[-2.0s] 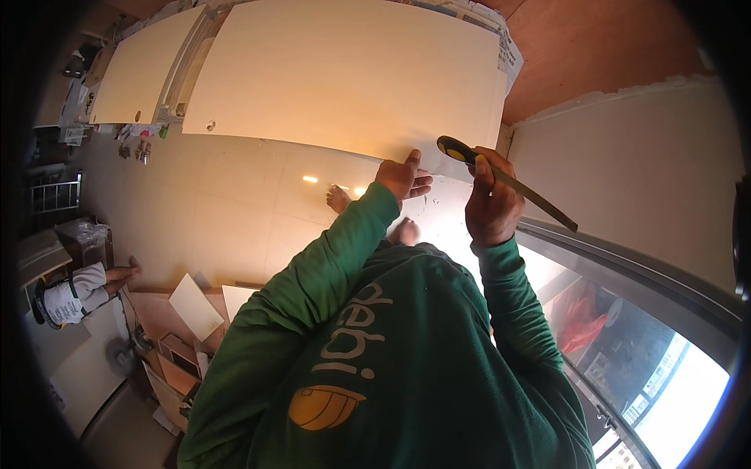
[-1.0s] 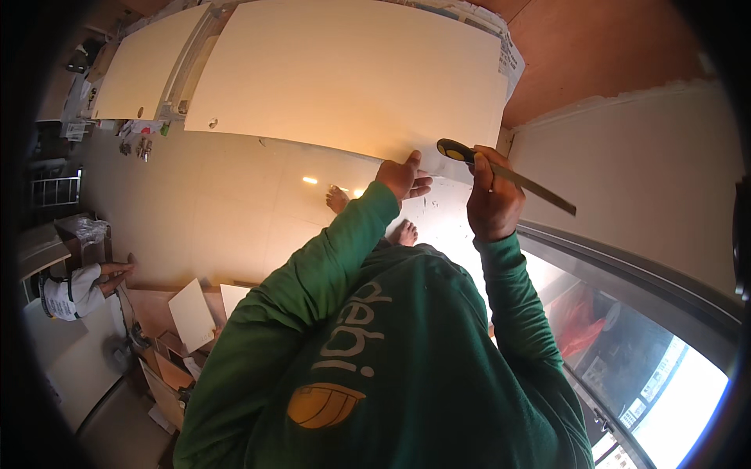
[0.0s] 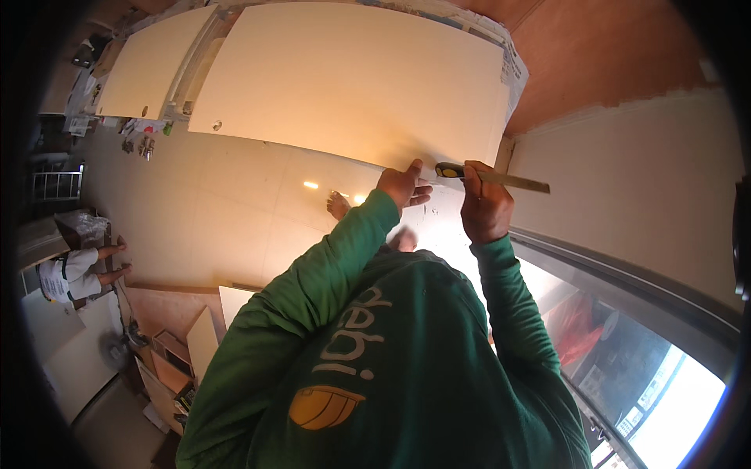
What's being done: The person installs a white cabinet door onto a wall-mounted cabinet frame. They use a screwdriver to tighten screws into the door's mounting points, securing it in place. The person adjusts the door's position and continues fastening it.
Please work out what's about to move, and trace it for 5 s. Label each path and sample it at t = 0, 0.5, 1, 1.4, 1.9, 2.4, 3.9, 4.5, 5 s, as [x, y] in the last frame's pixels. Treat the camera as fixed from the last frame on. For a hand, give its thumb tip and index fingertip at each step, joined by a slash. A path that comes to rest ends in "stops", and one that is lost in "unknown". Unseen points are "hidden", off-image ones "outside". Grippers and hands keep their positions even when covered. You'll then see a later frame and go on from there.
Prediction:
metal file with black and yellow handle: [493, 177] [484, 176] [508, 178] [491, 174] [499, 178] [498, 180] [508, 254] [530, 206] [486, 200]
left hand: [419, 159]/[419, 173] [417, 159]/[420, 175] [418, 160]/[420, 175] [420, 159]/[420, 172] [418, 159]/[420, 172] [418, 160]/[419, 174] [405, 209]/[404, 190] [409, 160]/[403, 177] [414, 161]/[412, 173]
right hand: [466, 170]/[464, 168] [461, 170]/[459, 168] [474, 167]/[476, 163] [469, 170]/[469, 167] [473, 165]/[474, 159] [469, 169]/[469, 164] [503, 249]/[499, 252] [516, 200]/[503, 196] [470, 183]/[469, 177]

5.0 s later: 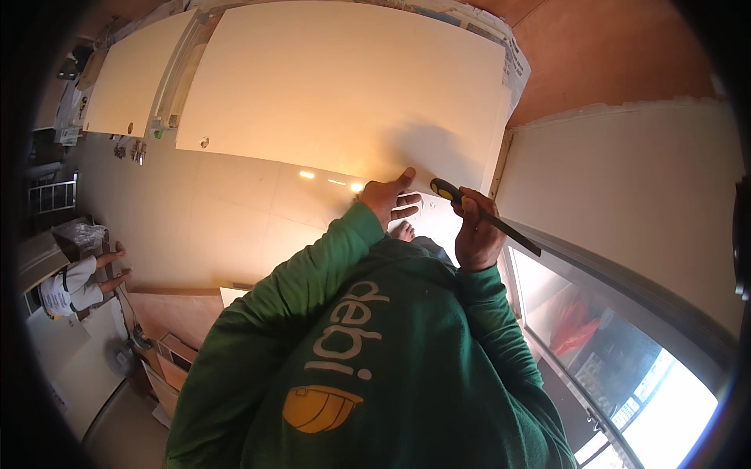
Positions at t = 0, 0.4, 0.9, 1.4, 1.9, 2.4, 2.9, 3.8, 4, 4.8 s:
metal file with black and yellow handle: [486, 216] [491, 216] [488, 209] [508, 217] [489, 209] [522, 212] [534, 193] [546, 150] [517, 177] [496, 197]
large white cabinet door with hinge holes: [350, 84] [349, 88] [349, 88] [347, 89] [349, 87] [349, 87] [348, 86] [402, 106] [402, 106] [356, 104]
left hand: [412, 170]/[410, 181] [412, 168]/[410, 180] [413, 173]/[410, 182] [412, 176]/[410, 182] [417, 175]/[414, 180] [413, 175]/[411, 180] [409, 176]/[409, 192] [549, 245]/[530, 223] [365, 198]/[366, 200] [425, 176]/[427, 175]
right hand: [470, 199]/[468, 190] [475, 199]/[473, 193] [468, 196]/[468, 188] [484, 193]/[482, 181] [470, 193]/[467, 185] [502, 189]/[501, 176] [524, 183]/[512, 176] [540, 137]/[532, 114] [517, 178]/[498, 157] [482, 197]/[469, 186]

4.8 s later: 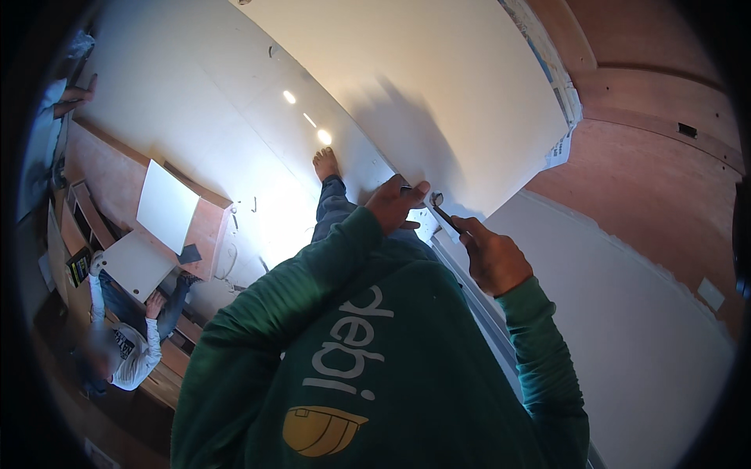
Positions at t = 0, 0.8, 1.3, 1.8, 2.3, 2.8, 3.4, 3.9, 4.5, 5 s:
metal file with black and yellow handle: [479, 247] [498, 241] [494, 249] [498, 243] [502, 226] [502, 241] [509, 219] [512, 214] [521, 198] [515, 200]
left hand: [427, 183]/[423, 180] [429, 185]/[425, 184] [427, 184]/[424, 184] [429, 184]/[424, 186] [429, 186]/[423, 186] [431, 182]/[426, 185] [431, 183]/[421, 190] [451, 209]/[430, 196] [453, 203]/[435, 186] [450, 199]/[434, 188]
right hand: [467, 239]/[461, 221] [483, 230]/[479, 215] [467, 237]/[462, 211] [463, 225]/[468, 217] [468, 216]/[471, 209] [474, 229]/[457, 205] [476, 213]/[481, 206] [464, 204]/[486, 207] [473, 191]/[490, 189] [470, 198]/[483, 196]

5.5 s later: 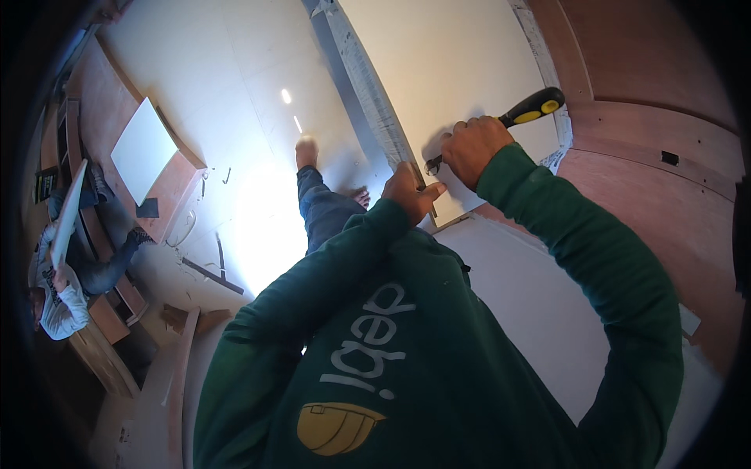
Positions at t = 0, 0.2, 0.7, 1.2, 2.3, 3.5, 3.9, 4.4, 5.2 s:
metal file with black and yellow handle: [490, 129] [528, 171] [509, 194] [484, 204] [506, 206] [509, 196] [518, 198] [499, 174] [509, 161]
right hand: [456, 153]/[463, 152] [494, 169]/[489, 157] [481, 191]/[467, 164] [456, 191]/[449, 185] [465, 195]/[467, 180] [468, 199]/[461, 176] [486, 198]/[476, 171] [457, 180]/[460, 172] [465, 173]/[463, 168]

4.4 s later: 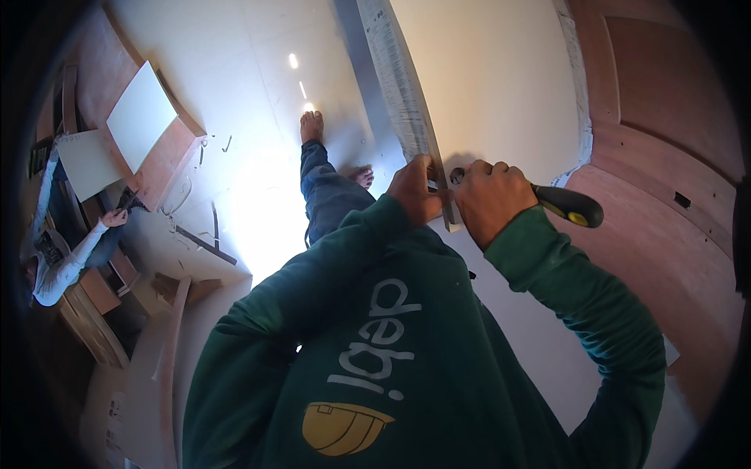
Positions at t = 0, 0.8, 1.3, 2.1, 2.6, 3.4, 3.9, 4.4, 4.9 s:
metal file with black and yellow handle: [522, 192] [534, 180] [534, 180] [565, 196] [539, 259] [521, 278] [505, 281] [490, 281] [437, 301]
large white cabinet door with hinge holes: [493, 66] [494, 72] [498, 66] [502, 66] [522, 79] stops
left hand: [449, 196]/[435, 168] [451, 195]/[435, 169] [452, 194]/[435, 170] [459, 187]/[460, 170] [441, 171]/[445, 172] [432, 173]/[449, 173] [436, 167]/[441, 165] [449, 151]/[452, 142] [531, 222]/[529, 226]
right hand: [480, 191]/[482, 182] [488, 184]/[486, 177] [487, 184]/[489, 177] [534, 189]/[528, 180] [533, 246]/[529, 239] [523, 268]/[519, 260] [506, 271]/[505, 263] [491, 269]/[491, 262] [442, 288]/[441, 279]

